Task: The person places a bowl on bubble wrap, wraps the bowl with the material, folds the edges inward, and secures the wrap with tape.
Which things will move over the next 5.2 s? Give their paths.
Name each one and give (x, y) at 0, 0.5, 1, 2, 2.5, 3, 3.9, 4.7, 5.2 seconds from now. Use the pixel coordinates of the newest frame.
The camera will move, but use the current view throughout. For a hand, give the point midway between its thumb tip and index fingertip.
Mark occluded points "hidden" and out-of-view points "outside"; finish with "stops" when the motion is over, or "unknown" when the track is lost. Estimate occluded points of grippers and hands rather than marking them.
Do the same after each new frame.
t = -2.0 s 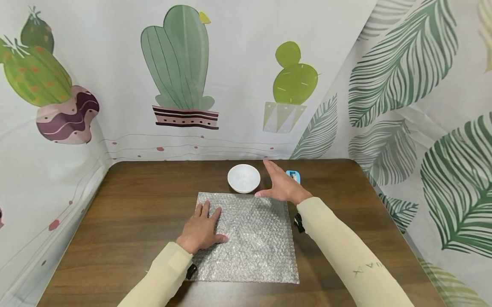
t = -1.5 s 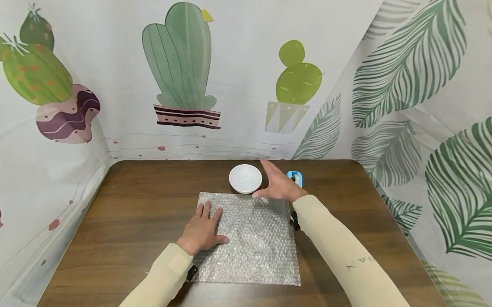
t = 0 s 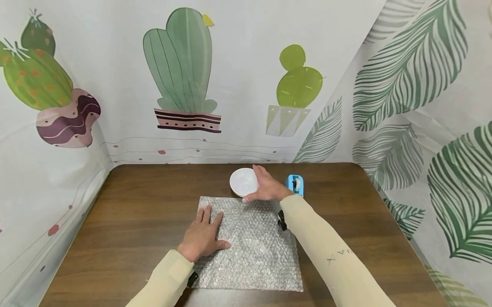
white bowl: (244, 182) (245, 182) (245, 183) (244, 177) (244, 174) (245, 173) (244, 175) (238, 185) (237, 190)
right hand: (250, 182) (248, 182) (248, 182) (246, 178) (247, 176) (247, 174) (246, 177) (242, 187) (240, 192)

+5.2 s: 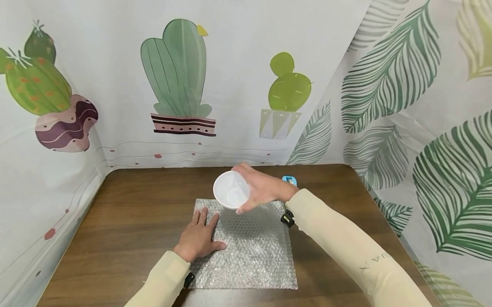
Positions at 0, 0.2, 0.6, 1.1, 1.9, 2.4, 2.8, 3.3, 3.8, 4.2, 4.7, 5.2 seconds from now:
white bowl: (231, 190) (232, 191) (234, 195) (237, 199) (238, 206) (239, 209) (240, 212) (241, 218) (241, 222) (241, 225) stops
right hand: (235, 192) (236, 194) (238, 196) (240, 200) (241, 207) unknown

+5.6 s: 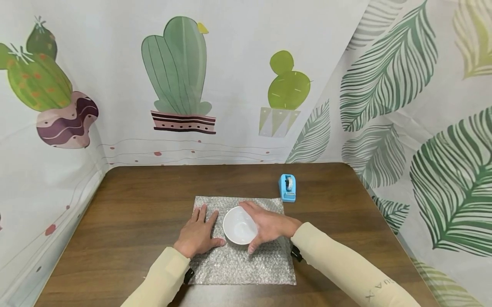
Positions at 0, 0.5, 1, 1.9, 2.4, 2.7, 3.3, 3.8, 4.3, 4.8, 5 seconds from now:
right hand: (244, 227) (253, 227) (268, 231) (285, 261) (285, 263) (285, 262) (284, 250) (280, 240) (274, 230) (271, 228) (269, 227)

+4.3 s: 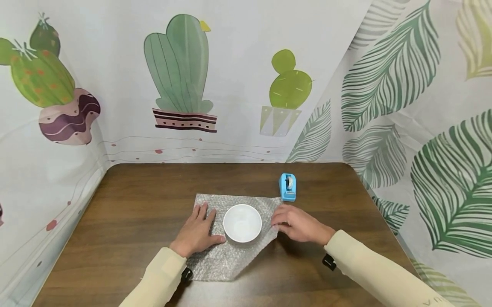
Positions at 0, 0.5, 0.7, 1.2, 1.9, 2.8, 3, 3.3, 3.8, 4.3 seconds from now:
left hand: (220, 225) (215, 206) (229, 209) (257, 222) (241, 221) (235, 218) (235, 218) (235, 219) stops
right hand: (274, 229) (271, 226) (269, 225) (266, 224) (263, 223) (286, 203) (284, 206) (281, 206) (276, 199) (265, 202)

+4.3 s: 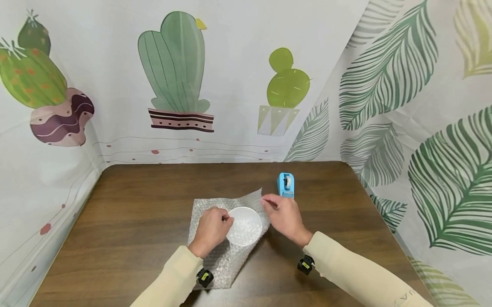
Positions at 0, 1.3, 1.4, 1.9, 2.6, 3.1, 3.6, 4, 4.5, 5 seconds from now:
left hand: (232, 223) (235, 223) (236, 223) (239, 227) (236, 224) (231, 213) (200, 202) (211, 202) (232, 201) (248, 217)
right hand: (263, 202) (257, 233) (256, 233) (255, 235) (250, 240) (251, 242) (250, 242) (250, 243) (248, 242) (247, 241)

